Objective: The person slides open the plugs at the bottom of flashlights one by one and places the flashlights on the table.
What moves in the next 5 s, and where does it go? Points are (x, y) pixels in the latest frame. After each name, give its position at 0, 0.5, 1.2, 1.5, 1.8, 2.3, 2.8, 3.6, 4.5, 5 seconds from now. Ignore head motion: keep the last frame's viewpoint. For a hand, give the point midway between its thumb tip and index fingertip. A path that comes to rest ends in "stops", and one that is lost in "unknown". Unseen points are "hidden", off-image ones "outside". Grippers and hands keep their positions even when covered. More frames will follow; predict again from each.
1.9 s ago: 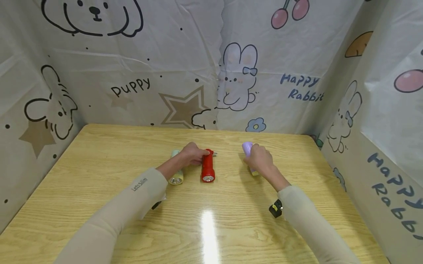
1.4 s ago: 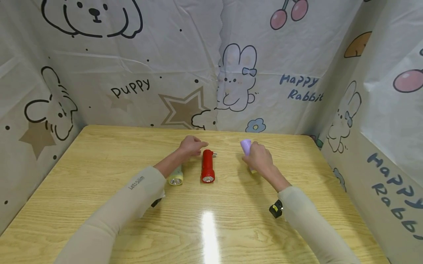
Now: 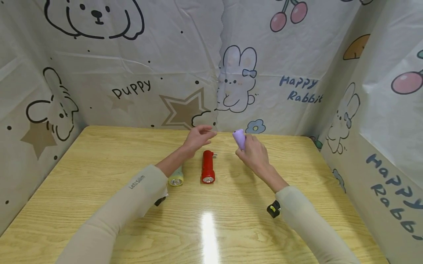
purple flashlight: (243, 145) (241, 142) (238, 140) (238, 139) (237, 139) (236, 139) stops
left hand: (210, 131) (213, 130) (219, 129) (222, 129) (224, 130) (225, 132) (224, 131) (224, 131) (223, 127) (222, 127)
right hand: (237, 143) (235, 139) (233, 137) (232, 137) (232, 138) (231, 138) stops

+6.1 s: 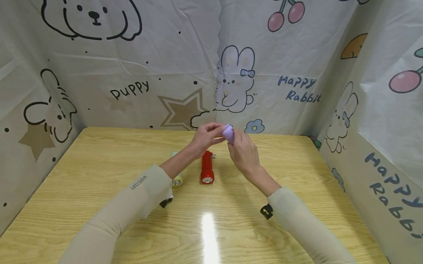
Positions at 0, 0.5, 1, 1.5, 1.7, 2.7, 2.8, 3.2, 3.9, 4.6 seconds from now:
purple flashlight: (232, 139) (231, 139) (231, 140) (231, 140) (231, 141) (232, 142) (232, 142) (231, 143) (232, 146) (235, 150)
left hand: (220, 128) (219, 129) (220, 129) (220, 129) (220, 130) (222, 133) (222, 133) (223, 137) (224, 138) (227, 142)
right hand: (226, 136) (225, 137) (226, 136) (226, 137) (226, 138) (225, 139) (226, 139) (226, 140) (228, 144) (231, 148)

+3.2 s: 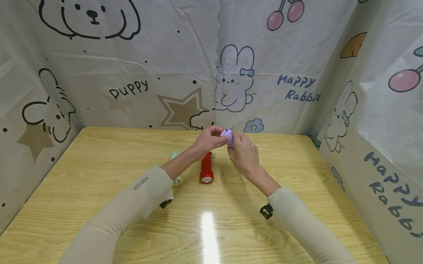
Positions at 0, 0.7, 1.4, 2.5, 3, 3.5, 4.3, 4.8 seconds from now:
purple flashlight: (231, 143) (232, 146) (234, 150) (235, 157) (235, 159) (236, 160) stops
left hand: (222, 136) (224, 138) (226, 141) (226, 145) (226, 148) (227, 150) stops
right hand: (226, 140) (227, 143) (230, 148) (229, 153) (229, 155) (229, 156) stops

